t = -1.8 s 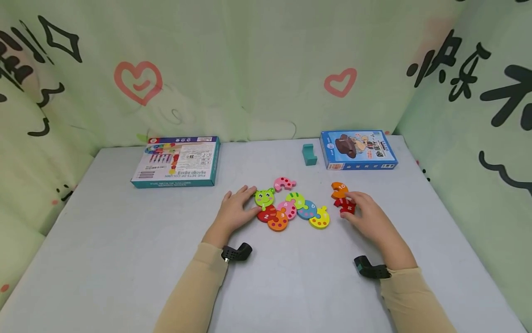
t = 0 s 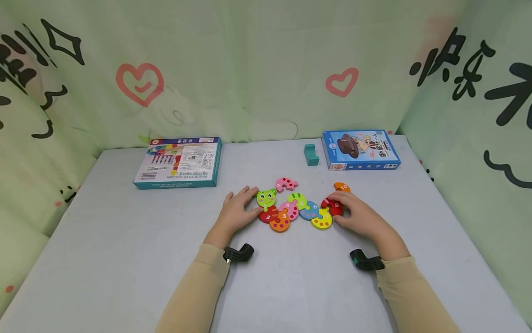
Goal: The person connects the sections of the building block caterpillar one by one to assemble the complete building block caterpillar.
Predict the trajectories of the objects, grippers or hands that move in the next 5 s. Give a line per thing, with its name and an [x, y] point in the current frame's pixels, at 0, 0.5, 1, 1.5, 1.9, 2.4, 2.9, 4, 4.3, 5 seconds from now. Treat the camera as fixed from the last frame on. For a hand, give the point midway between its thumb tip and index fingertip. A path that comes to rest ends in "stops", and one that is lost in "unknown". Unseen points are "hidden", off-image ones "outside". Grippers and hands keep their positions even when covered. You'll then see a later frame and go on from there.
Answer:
pink caterpillar block: [286, 183] [286, 183] [286, 183] [286, 183] [286, 184] [283, 184] [283, 184] [338, 195] stops
right hand: [336, 207] [333, 209] [333, 209] [317, 193] [294, 185] [292, 183] [286, 183] [341, 195] [341, 198] [339, 199]

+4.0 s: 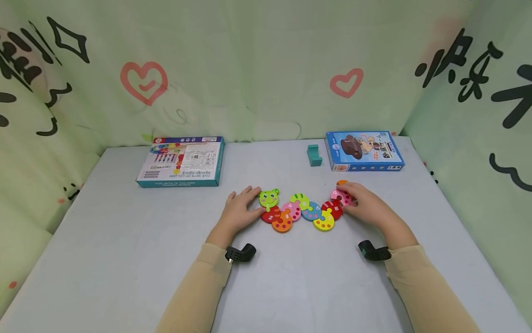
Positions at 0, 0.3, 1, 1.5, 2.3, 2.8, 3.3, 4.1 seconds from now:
orange caterpillar tail block: [343, 183] [344, 180] [344, 180] [344, 180] [343, 181] [351, 189] [354, 193] [355, 208]
right hand: [344, 197] [344, 199] [342, 200] [343, 200] [350, 189] [356, 195] [354, 194] [352, 208]

